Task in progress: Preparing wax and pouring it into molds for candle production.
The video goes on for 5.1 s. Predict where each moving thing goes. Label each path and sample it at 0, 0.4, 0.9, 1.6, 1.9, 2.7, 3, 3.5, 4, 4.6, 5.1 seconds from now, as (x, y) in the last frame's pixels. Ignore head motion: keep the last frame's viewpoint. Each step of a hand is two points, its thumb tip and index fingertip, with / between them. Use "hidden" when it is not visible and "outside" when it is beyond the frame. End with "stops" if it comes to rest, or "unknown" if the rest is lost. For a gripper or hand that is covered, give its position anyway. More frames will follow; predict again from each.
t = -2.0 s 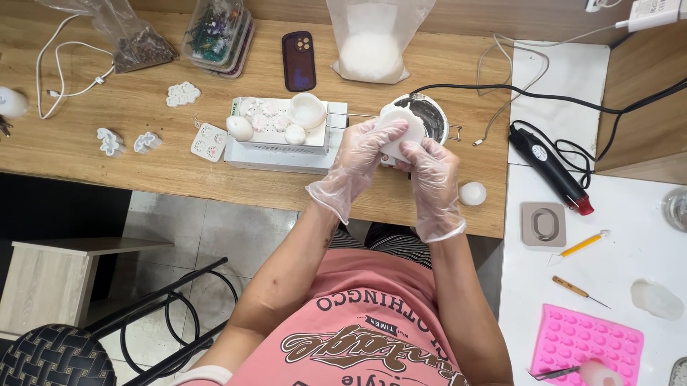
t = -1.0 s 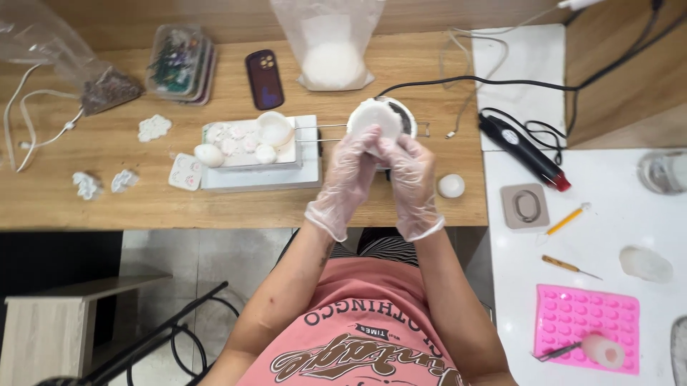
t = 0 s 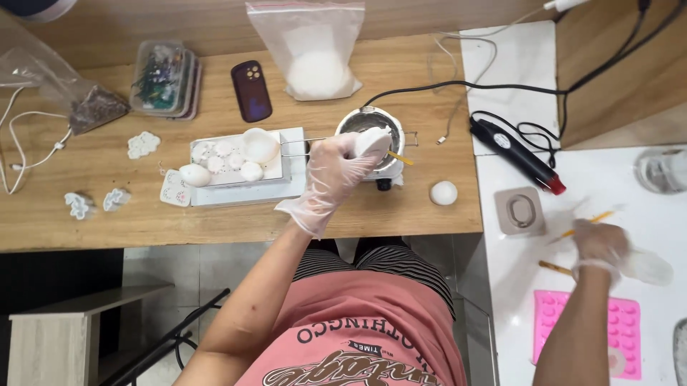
white silicone mold, thin lid half: (370, 143) (375, 140) (375, 136) (372, 140) (373, 142) (373, 137) (373, 139) (369, 131) (374, 136) (373, 140) (369, 122)
white silicone mold, thick base half: (379, 148) (383, 142) (381, 139) (377, 144) (378, 145) (379, 143) (379, 145) (378, 141) (382, 146) (382, 148) (380, 129)
yellow sculpting tool with white tips: (586, 224) (447, 166) (407, 161) (413, 145) (421, 140) (437, 136) (448, 131) (444, 134) (444, 130) (441, 128) (436, 133)
left hand: (384, 151)/(371, 150) (387, 154)/(365, 151) (383, 145)/(364, 151) (381, 147)/(370, 149) (379, 152)/(370, 149) (383, 145)/(376, 129) (380, 147)/(376, 134) (366, 130)/(373, 123) (369, 133)/(377, 130) (369, 136)/(378, 132) (363, 120)/(373, 116)
right hand: (580, 224)/(589, 238) (429, 169)/(435, 170) (394, 169)/(398, 168) (399, 159)/(403, 158) (406, 151)/(410, 151) (417, 149)/(420, 150) (430, 147)/(434, 147) (425, 162)/(426, 153) (427, 153)/(433, 147) (426, 141)/(428, 139) (421, 160)/(422, 154)

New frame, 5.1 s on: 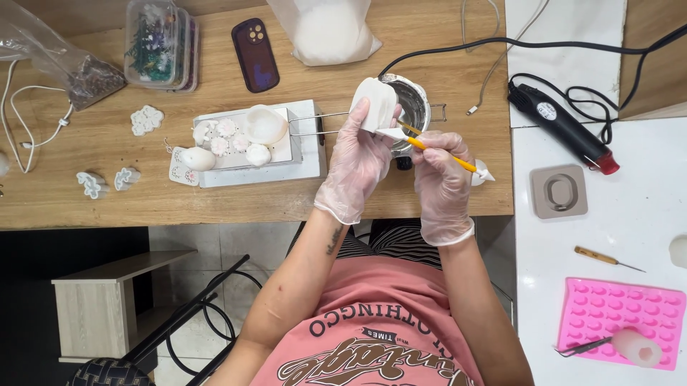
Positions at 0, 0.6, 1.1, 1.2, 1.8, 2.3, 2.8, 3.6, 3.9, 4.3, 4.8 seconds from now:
white silicone mold, thin lid half: (371, 102) (370, 103) (376, 113) (377, 114) (344, 125) (356, 127) (359, 129) (426, 112) (361, 135) (357, 139) (361, 142)
white silicone mold, thick base half: (384, 110) (383, 111) (386, 121) (387, 122) (357, 134) (371, 140) (359, 140) (369, 126) (362, 147) (374, 152) (377, 157)
yellow sculpting tool with white tips: (440, 153) (442, 139) (446, 129) (447, 121) (467, 116) (396, 141) (396, 127) (455, 140) (397, 150) (404, 157) (412, 155)
left hand: (364, 102)/(376, 93) (364, 100)/(373, 90) (369, 108)/(378, 100) (367, 111)/(375, 102) (341, 123)/(349, 109) (361, 124)/(370, 114) (325, 116)/(361, 100) (327, 115)/(359, 99) (338, 117)/(370, 105) (374, 140)/(379, 125) (376, 142)/(381, 131)
right hand: (430, 152)/(431, 145) (433, 138)/(438, 131) (437, 122)/(440, 115) (437, 113)/(439, 109) (452, 106)/(451, 113) (366, 149)/(379, 92) (354, 147)/(370, 98) (460, 110)/(423, 106) (361, 158)/(375, 108) (360, 174)/(378, 103) (372, 168)/(391, 108)

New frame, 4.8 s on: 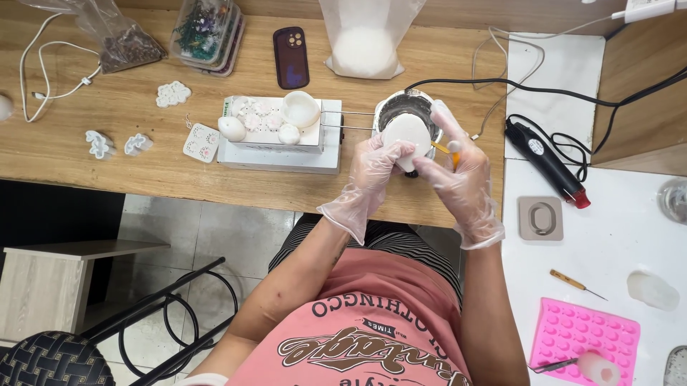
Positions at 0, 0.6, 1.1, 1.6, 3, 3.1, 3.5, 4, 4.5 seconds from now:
white silicone mold, thin lid half: (407, 136) (465, 122) (488, 147) (469, 151) (484, 139) stops
white silicone mold, thick base half: (406, 160) (410, 142) (409, 142) (400, 143) outside outside outside outside outside
yellow sculpting tool with white tips: (449, 153) (480, 156) (501, 176) (489, 152) (535, 151) (533, 151) (523, 147) (517, 146) (513, 153)
left hand: (409, 145)/(412, 138) (384, 116)/(413, 118) (382, 116)/(412, 119) (371, 125)/(397, 127) outside outside outside outside outside
right hand: (413, 161)/(436, 112) (487, 123)/(458, 116) (513, 146)/(493, 144) (473, 152)/(467, 161) (509, 151)/(518, 150) (507, 151)/(515, 146) (496, 148)/(505, 139) (492, 145)/(502, 137) (491, 149)/(499, 144)

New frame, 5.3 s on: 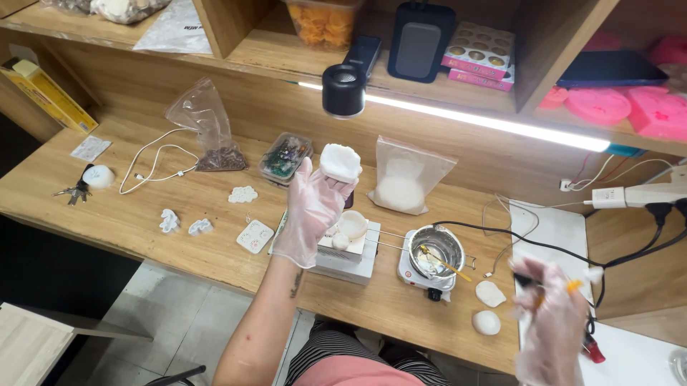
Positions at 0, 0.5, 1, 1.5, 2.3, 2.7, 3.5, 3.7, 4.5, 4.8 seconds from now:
white silicone mold, thick base half: (340, 163) (335, 158) (343, 159) (419, 278) (514, 350) hidden hidden hidden hidden hidden
yellow sculpting tool with white tips: (569, 286) (440, 234) (438, 248) (455, 290) (551, 368) (522, 318) (501, 273) (491, 270) (430, 212) (396, 203)
steel melting pot with wire handle: (436, 253) (436, 253) (436, 253) (436, 253) (436, 253) (436, 253) (453, 255) (454, 254) (374, 207) (339, 199)
small gold stirring spoon: (445, 264) (445, 264) (445, 264) (445, 264) (445, 264) (445, 264) (445, 264) (457, 270) (398, 213) (368, 209)
left hand: (302, 157)/(341, 155) (303, 149)/(340, 150) (310, 149)/(347, 151) (395, 259)/(420, 266) (495, 336)/(488, 336) (406, 254)/(413, 218) (414, 258)/(406, 255) (413, 271)/(412, 268) (341, 245)/(334, 237) (307, 236)/(301, 225)
right hand: (556, 267)/(531, 259) (420, 234)/(417, 245) (420, 249)/(413, 247) (446, 286)/(435, 279) (525, 359)/(526, 359) (507, 304)/(508, 310) (492, 274)/(490, 287) (482, 270)/(485, 288) (420, 212)/(425, 232) (386, 205)/(396, 223)

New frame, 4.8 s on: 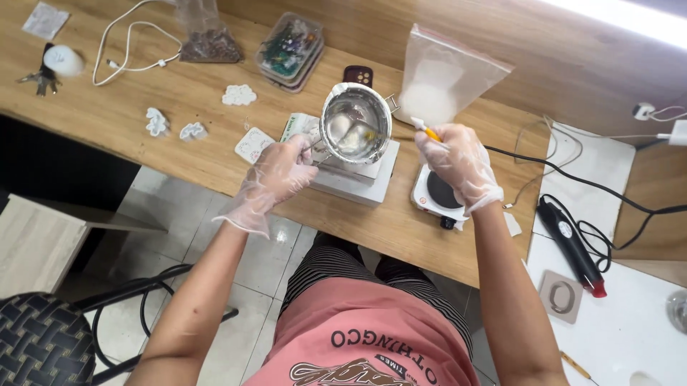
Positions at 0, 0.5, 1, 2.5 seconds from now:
yellow sculpting tool with white tips: (430, 133) (401, 134) (412, 123) (429, 138)
steel melting pot with wire handle: (355, 123) (345, 113) (350, 111) (367, 110)
small gold stirring spoon: (391, 137) (359, 137) (369, 121) (389, 131)
left hand: (313, 170)/(305, 154) (304, 162)/(295, 149) (308, 154)/(300, 142) (315, 142)/(309, 133)
right hand: (418, 135)/(426, 159) (389, 135)/(395, 153) (398, 124)/(406, 137) (418, 135)/(420, 152)

